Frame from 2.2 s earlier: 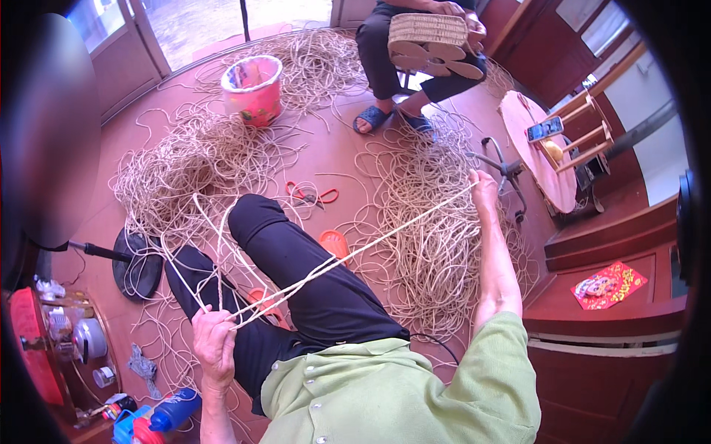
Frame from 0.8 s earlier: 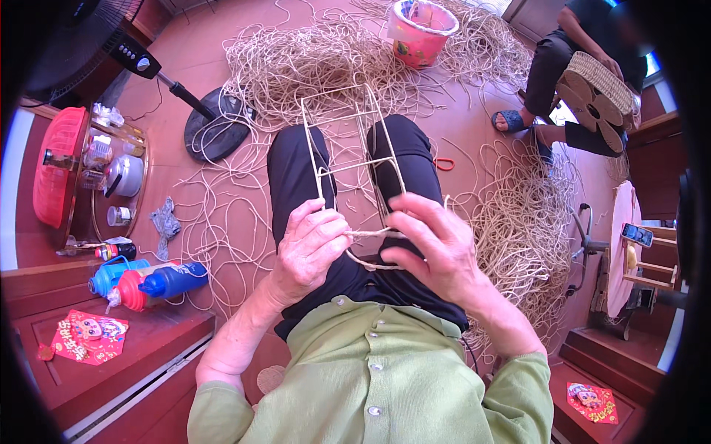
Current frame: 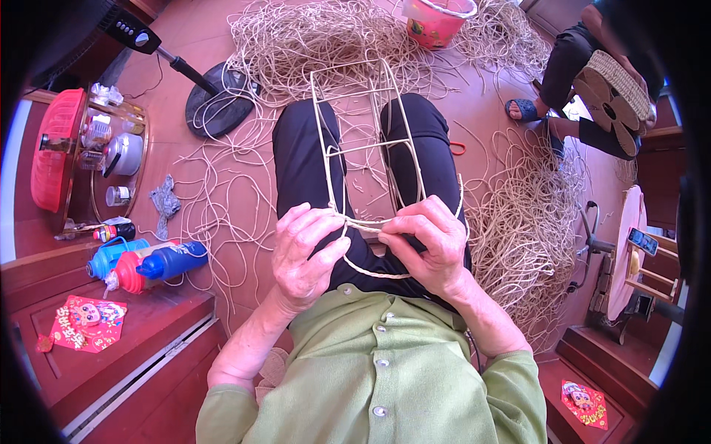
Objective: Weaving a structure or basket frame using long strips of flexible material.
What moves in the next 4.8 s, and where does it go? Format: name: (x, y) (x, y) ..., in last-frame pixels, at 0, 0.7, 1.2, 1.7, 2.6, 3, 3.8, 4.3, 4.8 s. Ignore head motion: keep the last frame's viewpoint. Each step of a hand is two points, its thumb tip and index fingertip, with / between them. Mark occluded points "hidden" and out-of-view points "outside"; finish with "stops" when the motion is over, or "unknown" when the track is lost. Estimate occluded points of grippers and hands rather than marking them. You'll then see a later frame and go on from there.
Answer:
cream wire basket frame: (367, 142) (365, 142) (364, 145) (369, 146) (351, 131) (336, 157) (360, 137) (355, 150) (360, 135)
long beige weaving cord: (378, 274) (388, 231) (416, 220) (391, 223) (390, 130) (429, 114) (418, 175) (408, 196) (498, 244)
left hand: (341, 247)/(347, 242) (346, 209)/(352, 204) (334, 223)/(340, 212) (343, 222)/(345, 211) (350, 181)/(355, 171) (326, 154)/(328, 146) (347, 208)/(347, 201) (344, 213)/(349, 201) (374, 228)/(366, 218)
right hand: (382, 236)/(392, 227) (390, 259)/(397, 246) (365, 231)/(352, 208) (329, 286)/(348, 287) (372, 66)/(374, 30) (539, 130)/(548, 112) (372, 214)/(361, 202) (393, 257)/(380, 265) unknown

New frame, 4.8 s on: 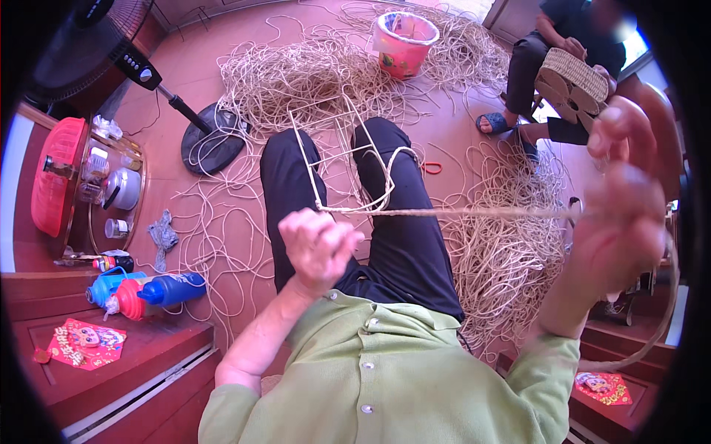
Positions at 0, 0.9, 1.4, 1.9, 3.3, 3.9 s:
cream wire basket frame: (339, 153) (338, 161) (341, 156) (340, 156) (364, 151) (353, 154)
long beige weaving cord: (455, 212) (360, 163) (380, 172) (450, 221) (437, 214) (459, 207)
left hand: (358, 234)/(349, 222) (328, 240)/(325, 233) (332, 195)/(331, 189) (323, 172)/(319, 165) (328, 162)/(326, 160) (321, 166)/(320, 166)
right hand: (667, 257)/(601, 191) (417, 69)/(402, 82) (393, 181)/(409, 167) (521, 290)/(535, 297) (559, 244)/(567, 226) (639, 327)/(641, 319)

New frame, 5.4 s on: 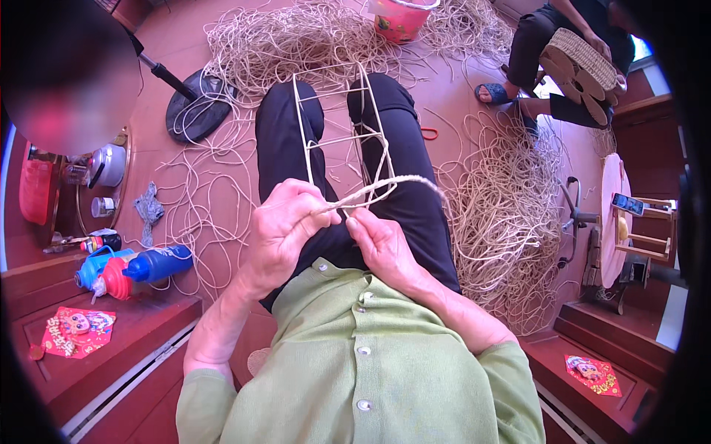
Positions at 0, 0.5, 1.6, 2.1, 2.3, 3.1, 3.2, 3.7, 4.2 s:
cream wire basket frame: (344, 139) (360, 136) (346, 133) (340, 134) (338, 134) (340, 133) (337, 120) (342, 109) (346, 104)
long beige weaving cord: (400, 180) (397, 153) (398, 105) (378, 61) (377, 59) (325, 46) (324, 34) (383, 170) (355, 73)
left hand: (327, 208)/(330, 214) (351, 116)/(345, 120) (347, 110)/(340, 109) (320, 66)/(318, 68) (321, 65)/(319, 67) (308, 58)/(302, 64) (307, 51)/(303, 56) (346, 196)/(344, 190) (341, 115)/(333, 104)
right hand: (349, 221)/(355, 229) (376, 267)/(390, 269) (337, 215)/(348, 209) (341, 218)/(350, 220) (343, 220)/(348, 216) (306, 64)/(322, 61) (310, 59)/(324, 50) (357, 204)/(365, 189) (346, 46)/(345, 30)

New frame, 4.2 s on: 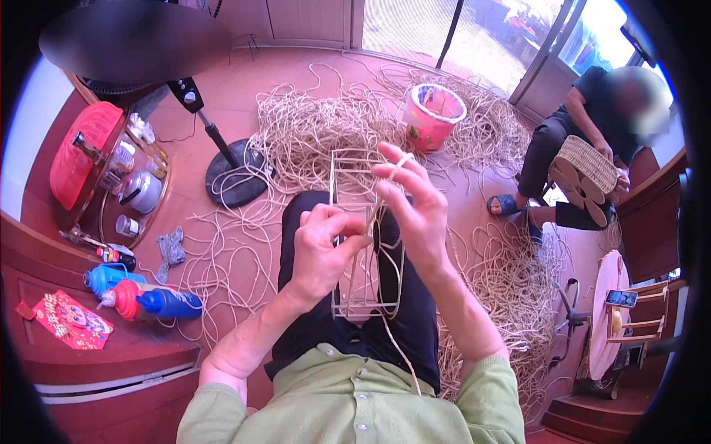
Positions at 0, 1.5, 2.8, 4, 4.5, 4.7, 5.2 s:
cream wire basket frame: (367, 233) (360, 254) (358, 244) (352, 204) (400, 221) (385, 134) (361, 261)
long beige weaving cord: (378, 211) (349, 209) (338, 193) (334, 135) (500, 201) (516, 97) (431, 287)
left hand: (361, 241)/(357, 231) (353, 183)/(346, 171) (333, 149)/(333, 155) (319, 127)/(321, 131) (395, 127)/(400, 133) outside (337, 201)/(338, 202)
right hand: (374, 191)/(377, 173) (334, 141)/(340, 145) (332, 151)/(337, 154) (355, 139)/(371, 149) (596, 290)/(604, 298) unknown

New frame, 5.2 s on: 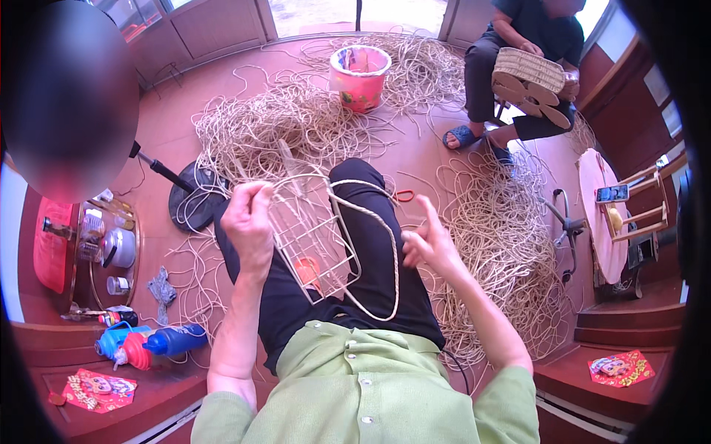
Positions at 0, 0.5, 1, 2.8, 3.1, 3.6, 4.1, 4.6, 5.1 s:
cream wire basket frame: (309, 235) (270, 225) (283, 222) (308, 221) (303, 226) (300, 225) (301, 220) (297, 225) (302, 225)
long beige weaving cord: (389, 239) (326, 234) (331, 245) (423, 323) (362, 266) (313, 283) (257, 155) (288, 184) (286, 227)
left hand: (266, 187)/(268, 187) (252, 233)/(251, 235) (260, 214)/(258, 216) (257, 197)/(259, 197) (260, 194)/(261, 193) (262, 200)/(266, 193) (267, 202)/(266, 192) (258, 205)/(266, 203) (263, 178)/(266, 179)
right hand: (407, 232)/(419, 198) (314, 62)/(308, 58) (279, 131)/(290, 125) (599, 362)/(603, 369) (439, 268)/(448, 240) (331, 331)/(355, 329) (232, 113)/(250, 115) (289, 155)/(301, 153) (289, 274)/(312, 265)

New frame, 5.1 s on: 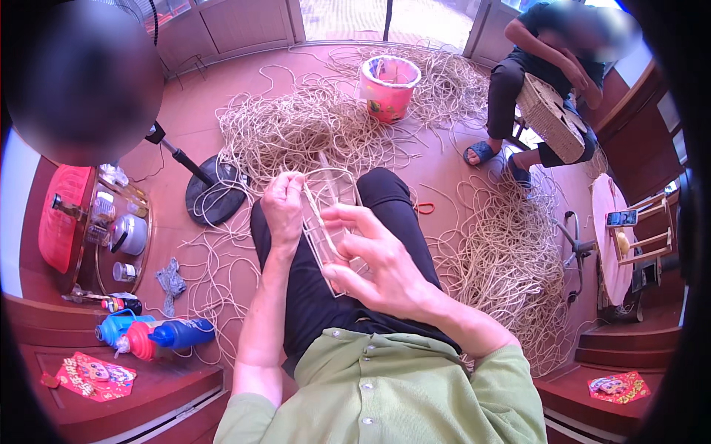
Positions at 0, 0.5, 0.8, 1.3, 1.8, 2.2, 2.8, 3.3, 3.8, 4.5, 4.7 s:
cream wire basket frame: (333, 228) (303, 194) (324, 185) (341, 206) (346, 194) (314, 189) (326, 190) (323, 189) (333, 196) stops
long beige weaving cord: (322, 228) (455, 197) (441, 236) (412, 219) (422, 218) (338, 196) (323, 247) (322, 252) (326, 192) (322, 239) (330, 245)
left hand: (297, 177)/(300, 179) (259, 133)/(259, 137) (277, 120)/(278, 122) (286, 141)/(290, 144) (289, 121)/(294, 128) (273, 110)/(275, 115) (300, 154)/(300, 127) (315, 224)/(314, 209) (315, 146)/(316, 147) (299, 151)/(297, 130) (314, 230)/(313, 208)
right hand: (330, 273)/(353, 266) (648, 274)/(647, 257) (599, 318)/(607, 322) (469, 155)/(451, 162) (524, 223)/(543, 191) (374, 242)/(386, 243) (334, 285)/(345, 280) (334, 278)/(344, 273) (329, 191)/(338, 190) (346, 277)/(343, 269) (355, 277)/(357, 274)

